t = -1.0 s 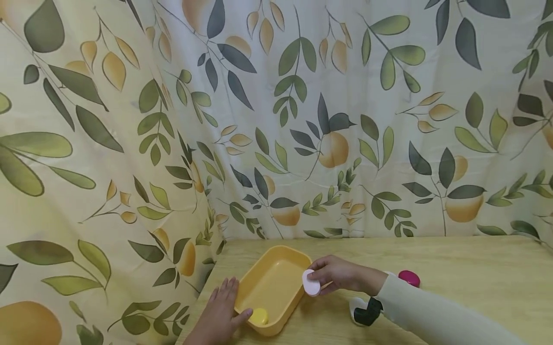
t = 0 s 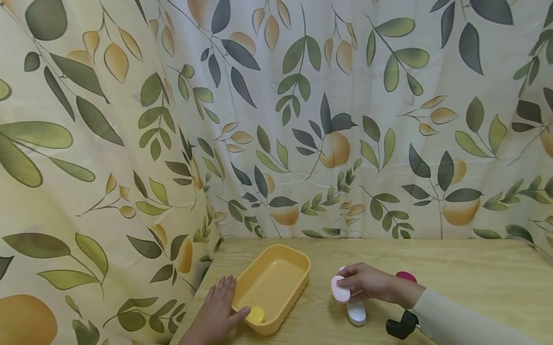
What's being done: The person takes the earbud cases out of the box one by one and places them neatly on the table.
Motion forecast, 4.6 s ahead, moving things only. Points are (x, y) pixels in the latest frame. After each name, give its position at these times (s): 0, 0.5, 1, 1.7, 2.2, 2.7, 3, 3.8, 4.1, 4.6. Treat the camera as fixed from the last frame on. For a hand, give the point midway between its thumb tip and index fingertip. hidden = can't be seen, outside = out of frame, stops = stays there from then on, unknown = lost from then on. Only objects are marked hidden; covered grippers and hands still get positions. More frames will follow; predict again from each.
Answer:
pale pink oval earbud case: (340, 288) (353, 291) (363, 292) (369, 297) (374, 302) (378, 305) (377, 307) (379, 310) stops
right hand: (345, 282) (357, 284) (367, 285) (374, 290) (378, 294) (382, 296) (383, 298) (385, 303) stops

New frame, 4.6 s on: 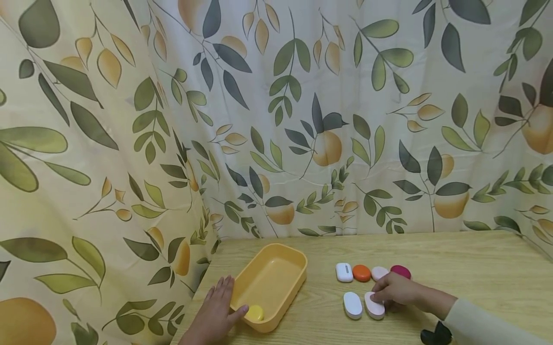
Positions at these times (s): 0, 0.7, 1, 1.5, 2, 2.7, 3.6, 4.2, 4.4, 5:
right hand: (380, 298) (374, 279) (358, 273) (325, 268) (309, 265) (290, 269) (271, 287) (267, 297) (266, 299) (262, 305)

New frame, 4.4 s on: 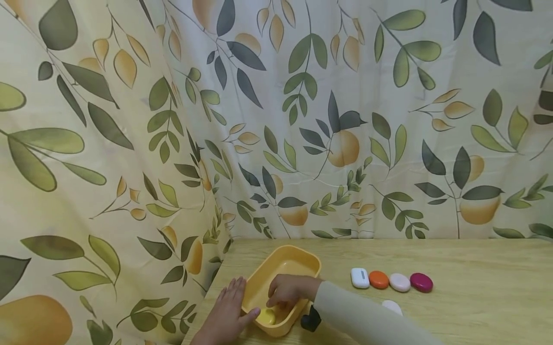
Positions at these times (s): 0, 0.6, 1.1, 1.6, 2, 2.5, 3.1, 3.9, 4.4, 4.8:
yellow round earbud case: (267, 316) (267, 316) (268, 317) (269, 318) (267, 317) (266, 313) (266, 306) (275, 299) (282, 292) (292, 290)
right hand: (278, 303) (273, 309) (274, 315) (274, 317) (271, 315) (270, 309) (271, 303) (282, 294) (289, 287) (298, 285)

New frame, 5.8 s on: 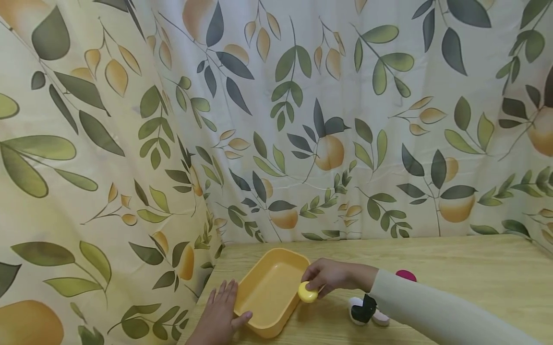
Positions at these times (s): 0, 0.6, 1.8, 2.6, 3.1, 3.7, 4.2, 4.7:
yellow round earbud case: (308, 292) (322, 294) (357, 291) (379, 294) (388, 298) (396, 302) (399, 307) (395, 309)
right hand: (315, 287) (329, 287) (363, 285) (385, 288) (394, 291) (402, 296) (405, 300) (401, 303)

